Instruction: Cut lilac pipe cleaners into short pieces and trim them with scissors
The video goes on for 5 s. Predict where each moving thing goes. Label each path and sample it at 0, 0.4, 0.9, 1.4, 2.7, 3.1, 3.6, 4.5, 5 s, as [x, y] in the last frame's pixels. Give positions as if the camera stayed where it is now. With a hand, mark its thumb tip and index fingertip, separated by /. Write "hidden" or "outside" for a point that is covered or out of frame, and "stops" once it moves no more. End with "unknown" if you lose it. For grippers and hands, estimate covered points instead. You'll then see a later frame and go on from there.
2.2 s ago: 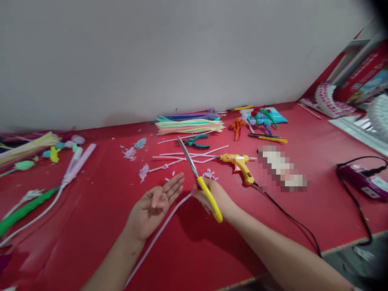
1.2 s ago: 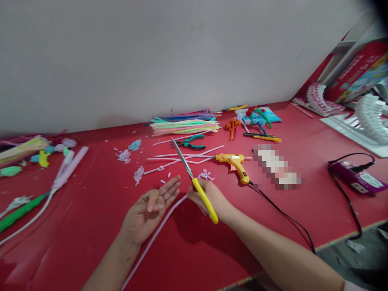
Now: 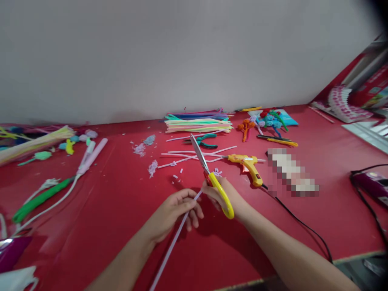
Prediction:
yellow-handled scissors: [211, 176] [211, 188] [215, 209] [214, 211] [206, 203] [208, 205] [209, 206] [202, 198] hidden
lilac pipe cleaner: [175, 238] [160, 240] [157, 244] [155, 246] [159, 245] [159, 239] [159, 241] [160, 236] [162, 231]
left hand: [196, 200]/[200, 200] [184, 188]/[186, 191] [182, 188]/[184, 191] [182, 189]/[182, 194] [181, 187]/[180, 193] [178, 185]/[179, 188] [179, 185]/[179, 189] [181, 187]/[180, 192] [182, 188]/[181, 194]
right hand: [201, 188]/[206, 193] [202, 198]/[214, 200] [209, 220]/[222, 225] [208, 220]/[220, 226] [203, 216]/[213, 222] [203, 209]/[215, 211] [204, 212]/[217, 216] [195, 208]/[213, 218] unknown

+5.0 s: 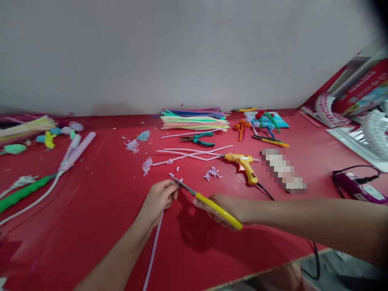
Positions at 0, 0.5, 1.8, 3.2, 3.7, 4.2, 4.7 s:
yellow-handled scissors: hidden hidden [189, 185] [213, 207] stops
lilac pipe cleaner: [158, 232] [156, 240] [166, 227] [155, 232] stops
left hand: [179, 186]/[178, 193] [181, 188]/[178, 196] [191, 197]/[190, 198] [176, 184]/[176, 191] [178, 186]/[179, 192] stops

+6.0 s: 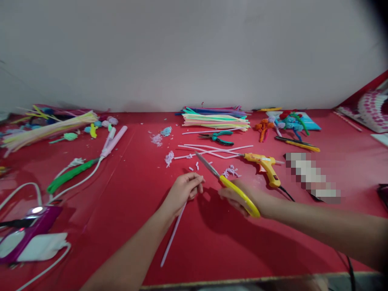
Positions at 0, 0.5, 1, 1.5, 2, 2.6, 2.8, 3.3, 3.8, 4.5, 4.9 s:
yellow-handled scissors: [225, 181] [220, 172] [221, 170] [231, 198] [229, 200] [228, 198] [226, 197] [226, 198] [206, 177] [221, 172] [228, 172]
lilac pipe cleaner: [179, 220] [182, 227] [182, 219] [178, 212] [178, 213] [179, 213] [178, 214] [181, 217] [181, 217] [195, 202] [185, 206]
left hand: [203, 179]/[204, 184] [211, 186]/[213, 192] [209, 185]/[208, 190] [198, 176]/[198, 180] [198, 178]/[199, 182] [197, 177]/[198, 182] [197, 177]/[197, 183] [200, 181]/[198, 187] [206, 184]/[206, 187] [212, 187]/[210, 194] [204, 178]/[203, 185]
right hand: [219, 193]/[235, 204] [214, 185]/[217, 192] [217, 181]/[221, 186] [227, 208]/[240, 217] [224, 208]/[232, 218] [224, 209]/[236, 219] [223, 207]/[233, 217] [222, 211]/[241, 219] [210, 189]/[215, 187] [218, 185]/[219, 186] [221, 180]/[230, 188]

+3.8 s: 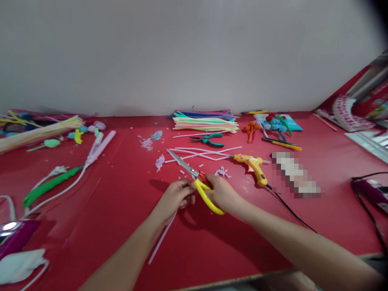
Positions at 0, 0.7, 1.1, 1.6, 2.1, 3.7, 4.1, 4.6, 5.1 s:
yellow-handled scissors: [196, 180] [211, 174] [217, 174] [222, 203] [219, 204] [214, 197] [214, 196] [213, 195] [214, 184]
lilac pipe cleaner: [170, 222] [185, 206] [175, 211] [170, 214] [171, 214] [171, 214] [172, 213] [173, 214] [175, 215]
left hand: [196, 187]/[196, 190] [202, 190]/[200, 196] [194, 181]/[193, 188] [188, 179]/[188, 184] [188, 180]/[188, 186] [188, 179]/[187, 186] [188, 179]/[187, 186] [189, 180]/[188, 189] [194, 181]/[194, 187]
right hand: [201, 192]/[205, 190] [208, 187]/[209, 188] [210, 182]/[219, 190] [216, 213]/[231, 222] [212, 210]/[225, 221] [210, 211]/[230, 219] [207, 204]/[224, 218] [217, 211]/[234, 217] [213, 196]/[225, 203]

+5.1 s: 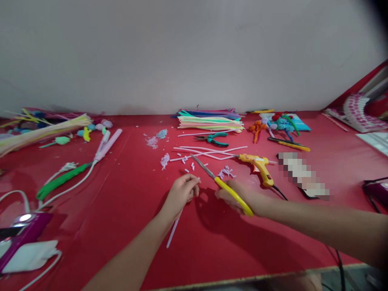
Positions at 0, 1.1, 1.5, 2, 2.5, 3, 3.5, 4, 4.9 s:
yellow-handled scissors: [219, 183] [219, 175] [227, 193] [223, 199] stops
lilac pipe cleaner: [181, 213] [181, 207] stops
right hand: [218, 196]/[230, 202] [214, 184]/[223, 191] [225, 202]/[233, 212] [219, 208]/[229, 216] [219, 206]/[230, 217] [219, 206]/[229, 216] [221, 206]/[230, 216] [221, 210]/[231, 217] [219, 209]/[230, 219]

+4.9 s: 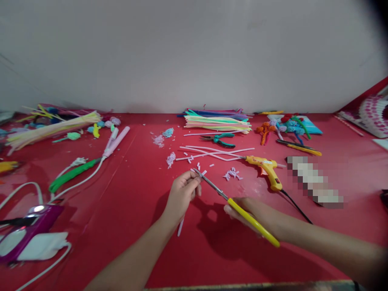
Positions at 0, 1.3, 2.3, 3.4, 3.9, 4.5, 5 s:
yellow-handled scissors: [232, 203] [227, 197] [222, 173] [232, 204] [231, 202] [229, 196] [220, 179]
lilac pipe cleaner: [187, 205] [186, 209] [198, 204] [189, 200] [188, 200] [189, 205] [202, 201]
left hand: [201, 179]/[200, 183] [201, 181]/[200, 186] [212, 191]/[211, 195] [201, 180]/[201, 185] [202, 179]/[201, 186] [203, 181]/[203, 186] [215, 195]/[217, 199]
right hand: [227, 211]/[237, 222] [227, 212]/[245, 222] [218, 187]/[223, 189] [228, 213]/[236, 221] [228, 212]/[237, 222] [227, 207]/[241, 214] [220, 192]/[222, 195]

